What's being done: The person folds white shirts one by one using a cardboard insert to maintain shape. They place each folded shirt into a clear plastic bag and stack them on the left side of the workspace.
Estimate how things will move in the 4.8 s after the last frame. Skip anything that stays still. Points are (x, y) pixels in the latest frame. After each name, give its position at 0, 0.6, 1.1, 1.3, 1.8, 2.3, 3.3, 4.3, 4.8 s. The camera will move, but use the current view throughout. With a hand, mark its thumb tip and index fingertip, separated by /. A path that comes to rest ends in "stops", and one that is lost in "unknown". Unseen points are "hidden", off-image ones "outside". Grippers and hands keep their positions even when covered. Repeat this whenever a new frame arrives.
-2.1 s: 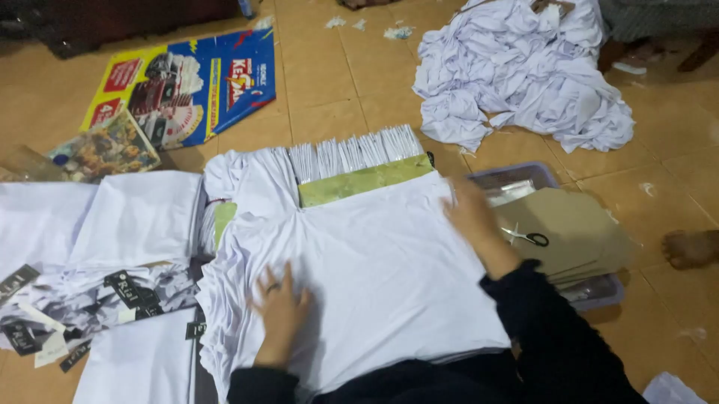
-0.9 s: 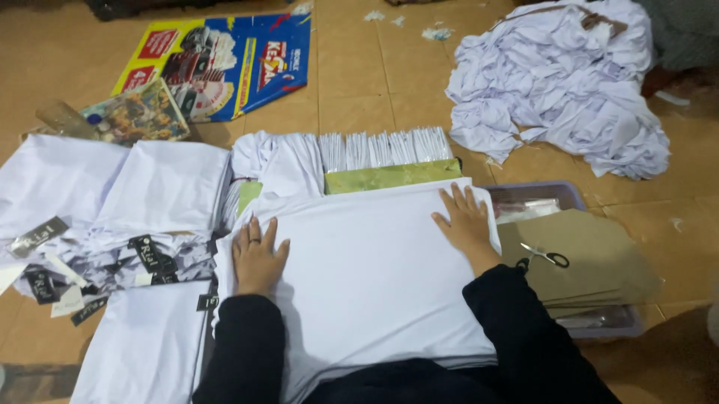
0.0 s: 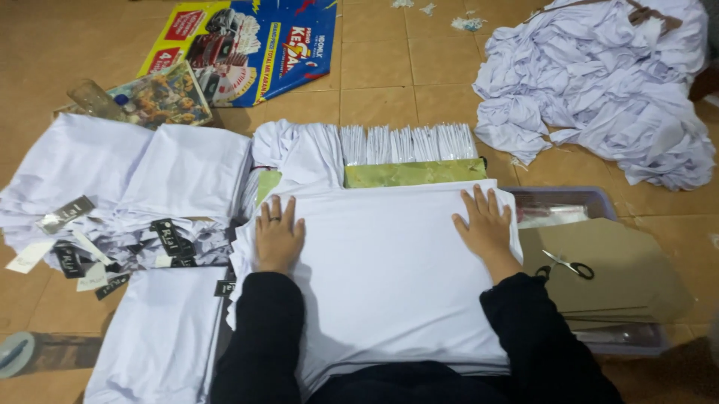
right hand: (455, 215)/(463, 193) (338, 212)/(338, 207) (503, 174)/(507, 163) (487, 177)/(508, 163) (485, 176)/(495, 157) (481, 180)/(503, 156) (510, 252)/(534, 226) (517, 322)/(543, 292) (543, 274)/(567, 262)

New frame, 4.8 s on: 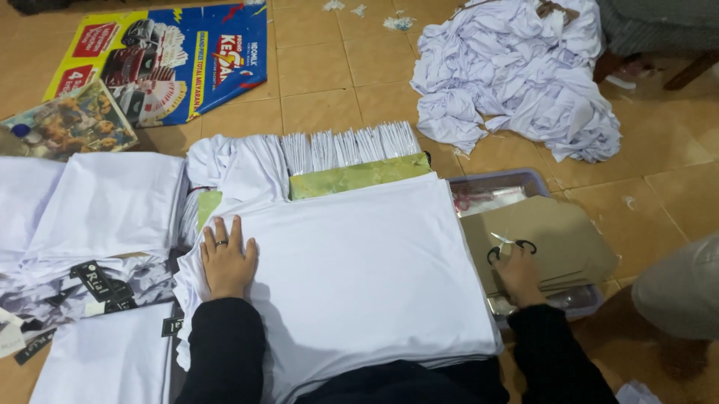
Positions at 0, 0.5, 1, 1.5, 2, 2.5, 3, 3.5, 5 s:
white long-sleeved shirt: (343, 273) (343, 273) (343, 273) (343, 273) (343, 273) (343, 273) (343, 273) (323, 289) (345, 292)
brown cardboard insert: (541, 239) (541, 239) (541, 239) (537, 241) (539, 245) (553, 214) (543, 199) (274, 268) (209, 380)
small black-handled scissors: (509, 246) (494, 252) (488, 276) stops
left hand: (252, 240)/(236, 218) (252, 240)/(236, 219) (252, 241)/(236, 219) (251, 241)/(235, 219) (250, 242)/(234, 217) (249, 242)/(234, 218) (294, 298)/(283, 263) (191, 373)/(189, 369) outside
right hand: (492, 256)/(511, 242) (502, 251)/(505, 246) (503, 260)/(522, 254) (535, 266)/(576, 287) (532, 274)/(548, 286) (577, 245)/(584, 233) (575, 232)/(571, 248) (345, 282)/(329, 262) outside/(301, 370)

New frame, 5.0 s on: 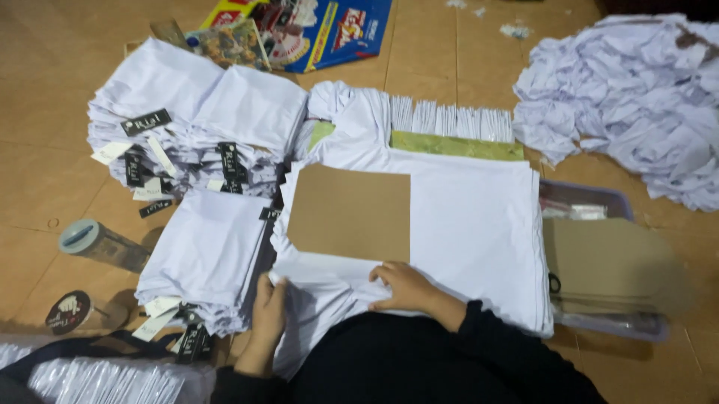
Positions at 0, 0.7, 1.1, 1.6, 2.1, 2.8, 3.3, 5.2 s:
white long-sleeved shirt: (416, 241) (418, 241) (418, 242) (417, 247) (418, 240) (422, 256) (419, 240) (410, 242)
left hand: (282, 280)/(283, 281) (290, 348)/(277, 338) (259, 369)/(265, 369) (296, 193)/(303, 203) (332, 266)/(348, 242) (319, 305)/(343, 280) (341, 256)/(323, 226) (310, 254)/(313, 254)
right hand: (371, 310)/(372, 282) (366, 301)/(375, 283) (385, 289)/(377, 279) (539, 286)/(532, 273) (535, 246)/(534, 248) (541, 282)/(545, 286) (452, 306)/(455, 276) (547, 200)/(532, 193)

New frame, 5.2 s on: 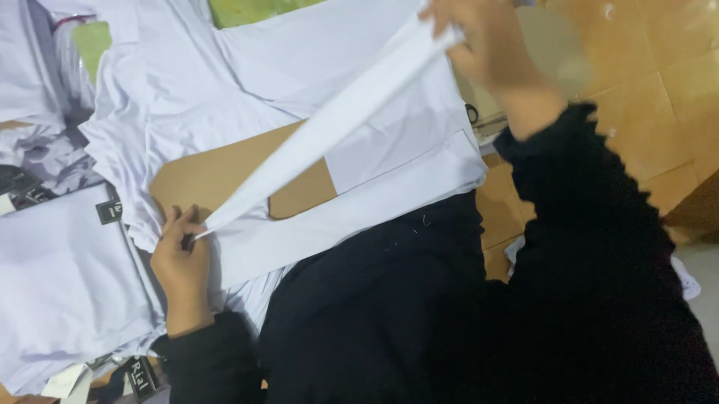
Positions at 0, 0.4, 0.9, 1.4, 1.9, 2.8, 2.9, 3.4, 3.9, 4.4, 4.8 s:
white long-sleeved shirt: (315, 146) (327, 144) (329, 147) (331, 144) (332, 148) (330, 155) (327, 154) (331, 154) (333, 162) (338, 157) (336, 154)
left hand: (202, 231)/(205, 231) (213, 238)/(218, 228) (219, 232)/(221, 230) (222, 232)/(221, 228) (223, 234)/(223, 232) (225, 229)/(227, 226) (229, 219)/(222, 206) (230, 243)/(218, 230) (221, 252)/(221, 244) (291, 197)/(305, 178) (313, 202)/(295, 161)
right hand: (453, 37)/(434, 36) (452, 188)/(448, 183) (459, 200)/(456, 197) (431, 243)/(425, 235) (545, 181)/(559, 148) (533, 138)/(566, 99) (450, 133)/(472, 108) (434, 144)/(425, 142) (452, 152)/(448, 153) (363, 204)/(351, 197) (443, 132)/(470, 97)

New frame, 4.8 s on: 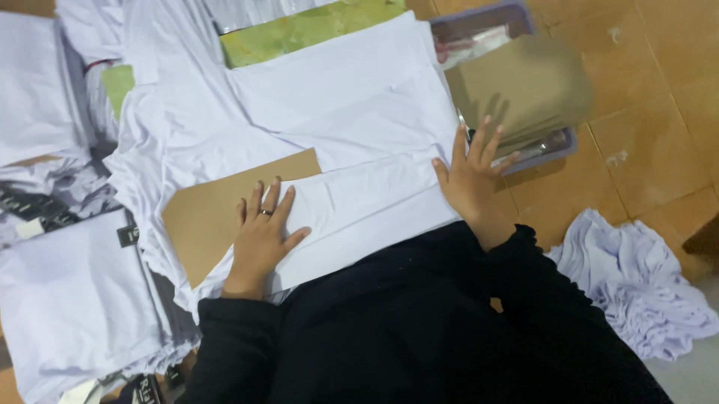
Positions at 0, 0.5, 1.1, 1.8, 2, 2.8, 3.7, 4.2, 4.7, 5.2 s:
white long-sleeved shirt: (331, 183) (306, 196) (309, 187) (301, 190) (294, 188) (305, 200) (303, 197) (298, 207) (283, 229) (317, 223)
left hand: (309, 229)/(292, 189) (166, 173)/(163, 157) (175, 136)/(153, 140) (197, 240)/(200, 236) (196, 240)/(198, 238) (203, 251)/(204, 251) (203, 247)/(200, 247) (202, 245)/(196, 240) (196, 250)/(200, 241) (201, 257)/(201, 260)
right hand: (436, 160)/(462, 127) (294, 157)/(296, 151) (296, 159)/(293, 153) (319, 151)/(308, 142) (386, 124)/(375, 110) (426, 127)/(423, 113) (361, 106)/(353, 88) (210, 98)/(212, 93) (427, 94)/(410, 134) (481, 147)/(486, 143)

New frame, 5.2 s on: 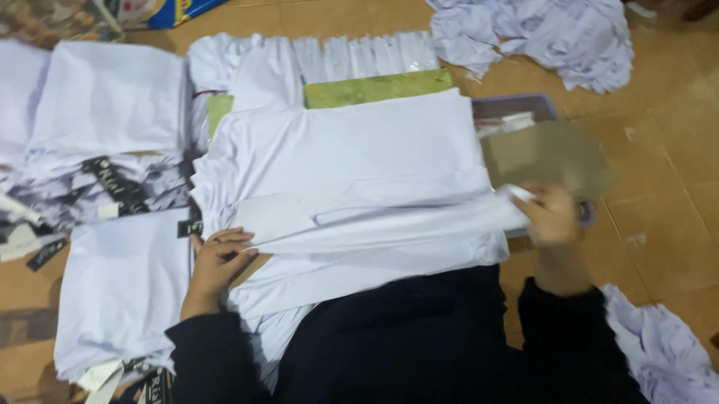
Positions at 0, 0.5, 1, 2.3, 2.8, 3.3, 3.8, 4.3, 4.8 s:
white long-sleeved shirt: (359, 241) (361, 231) (377, 221) (377, 221) (379, 221) (372, 227) (350, 228) (324, 235) (305, 243)
brown cardboard insert: (256, 266) (256, 266) (256, 266) (256, 266) (256, 266) (256, 266) (256, 266) (240, 262) hidden
left hand: (255, 252)/(253, 255) (314, 238)/(307, 203) (333, 240)/(313, 202) (331, 235)/(313, 201) (330, 237)/(312, 201) (373, 220)/(362, 185) (450, 220)/(452, 192) (282, 232)/(293, 219) (262, 244)/(242, 219)
right hand: (514, 196)/(519, 195) (387, 223)/(387, 195) (480, 184)/(470, 164) (504, 201)/(501, 202) (487, 177)/(481, 161) (479, 179)/(482, 173) (443, 209)/(443, 195) (382, 226)/(363, 223) (362, 234)/(349, 232)

